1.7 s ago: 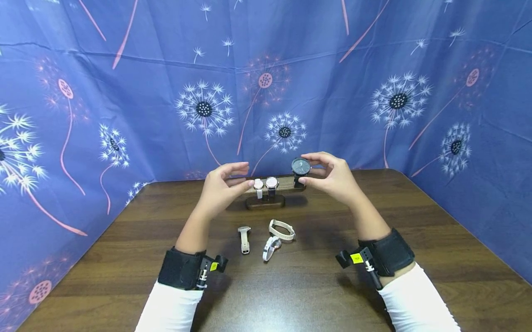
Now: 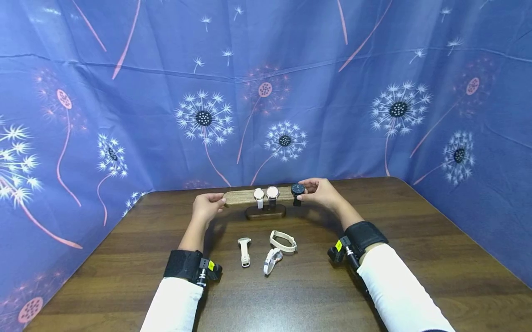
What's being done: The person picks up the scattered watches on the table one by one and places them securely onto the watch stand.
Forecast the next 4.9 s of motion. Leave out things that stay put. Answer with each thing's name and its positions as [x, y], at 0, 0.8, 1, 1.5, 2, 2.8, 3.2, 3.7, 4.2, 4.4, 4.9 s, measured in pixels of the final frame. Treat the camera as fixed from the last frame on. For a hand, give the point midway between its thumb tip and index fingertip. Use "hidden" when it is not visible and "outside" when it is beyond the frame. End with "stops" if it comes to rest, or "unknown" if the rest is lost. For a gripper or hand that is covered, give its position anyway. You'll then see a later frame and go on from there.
black watch: [298, 191] [288, 194] stops
cream strap watch: [244, 252] [244, 252] [244, 252] [244, 252] [244, 252] [244, 252] [244, 251] [241, 245] [253, 214] [259, 214] [270, 204]
left hand: [228, 198] [228, 198] [228, 198] [226, 196] [222, 199] [244, 243] [244, 249] [239, 239] [246, 208] [251, 206] [267, 203]
right hand: [304, 191] [293, 194] [291, 194] [294, 191] [297, 196] [289, 224] [290, 225] [289, 226] [275, 209] [271, 207] [279, 196]

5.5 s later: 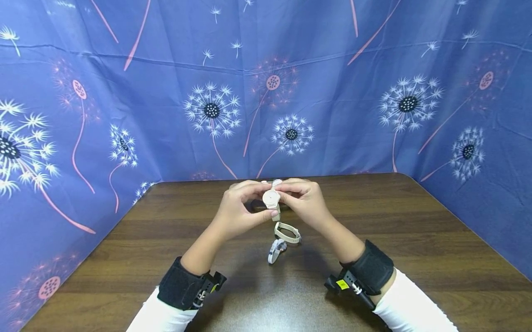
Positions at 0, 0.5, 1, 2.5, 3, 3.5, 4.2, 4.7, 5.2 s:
cream strap watch: [272, 201] [262, 197] [234, 183] [232, 192] [237, 191] [238, 190] [241, 190] stops
left hand: [279, 201] [268, 196] [239, 184] [238, 193] [243, 193] [246, 192] [248, 192] stops
right hand: [280, 193] [289, 184] [309, 176] [312, 188] stops

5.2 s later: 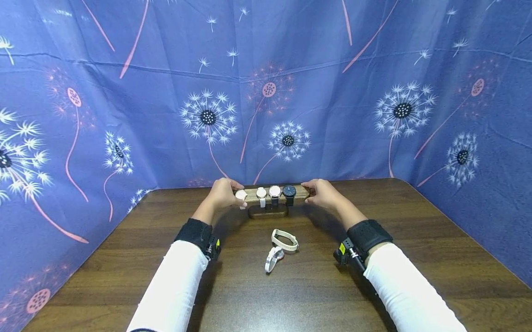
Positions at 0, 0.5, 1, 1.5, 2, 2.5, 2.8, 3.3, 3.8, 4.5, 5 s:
cream strap watch: [285, 240] [285, 240] [285, 240] [285, 240] [285, 240] [285, 240] [285, 240] [285, 240] [285, 238] [271, 199] [268, 199]
left hand: [249, 198] [253, 198] [256, 197] [259, 198] [253, 195] [251, 210] [249, 213] [253, 216] [254, 217] [276, 201] [274, 200]
right hand: [310, 194] [309, 194] [309, 194] [309, 194] [307, 191] [294, 214] [286, 233] [286, 237] [287, 234] [281, 199] [273, 200]

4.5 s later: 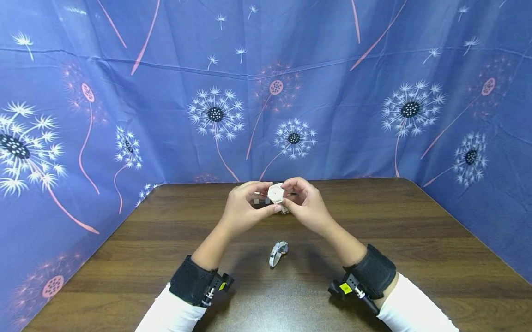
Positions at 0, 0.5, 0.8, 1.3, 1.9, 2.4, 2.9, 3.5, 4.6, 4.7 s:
cream strap watch: [276, 196] [273, 195] [275, 197] [277, 197] [277, 198] [290, 192] [322, 182] [315, 188] [308, 188] [307, 188]
left hand: [281, 197] [279, 196] [279, 197] [280, 197] [279, 198] [265, 191] [230, 189] [236, 194] stops
right hand: [287, 196] [278, 196] [278, 197] [281, 197] [282, 198] [296, 191] [328, 180] [321, 186] [313, 187] [313, 187]

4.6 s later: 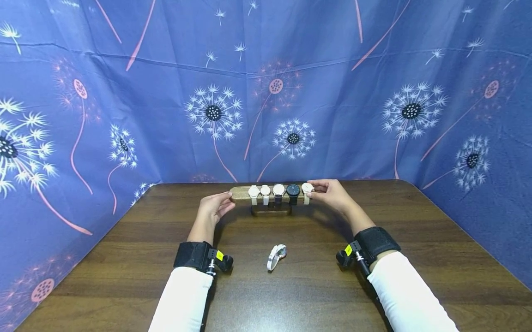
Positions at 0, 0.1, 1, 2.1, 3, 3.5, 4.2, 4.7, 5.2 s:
small white watch: [275, 256] [275, 256] [275, 256] [275, 256] [272, 254] [270, 222] [272, 218] [274, 218] [275, 214]
left hand: [234, 195] [234, 195] [234, 196] [278, 241] [269, 246] [266, 218] [271, 213] [274, 215] [270, 212]
right hand: [313, 189] [312, 188] [313, 189] [295, 216] [294, 218] [286, 216] [276, 222] stops

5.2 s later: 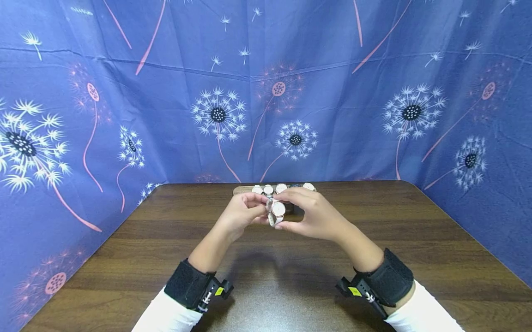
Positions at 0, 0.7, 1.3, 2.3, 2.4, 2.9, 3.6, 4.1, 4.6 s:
small white watch: [278, 211] [279, 211] [273, 210] [228, 188] [229, 189] [236, 191] [237, 193] [244, 192] [245, 193]
left hand: [273, 209] [285, 211] [275, 212] [232, 188] [233, 190] [239, 191] [242, 195] [250, 195] [251, 195]
right hand: [280, 215] [282, 214] [284, 215] [321, 189] [319, 190] [317, 194] stops

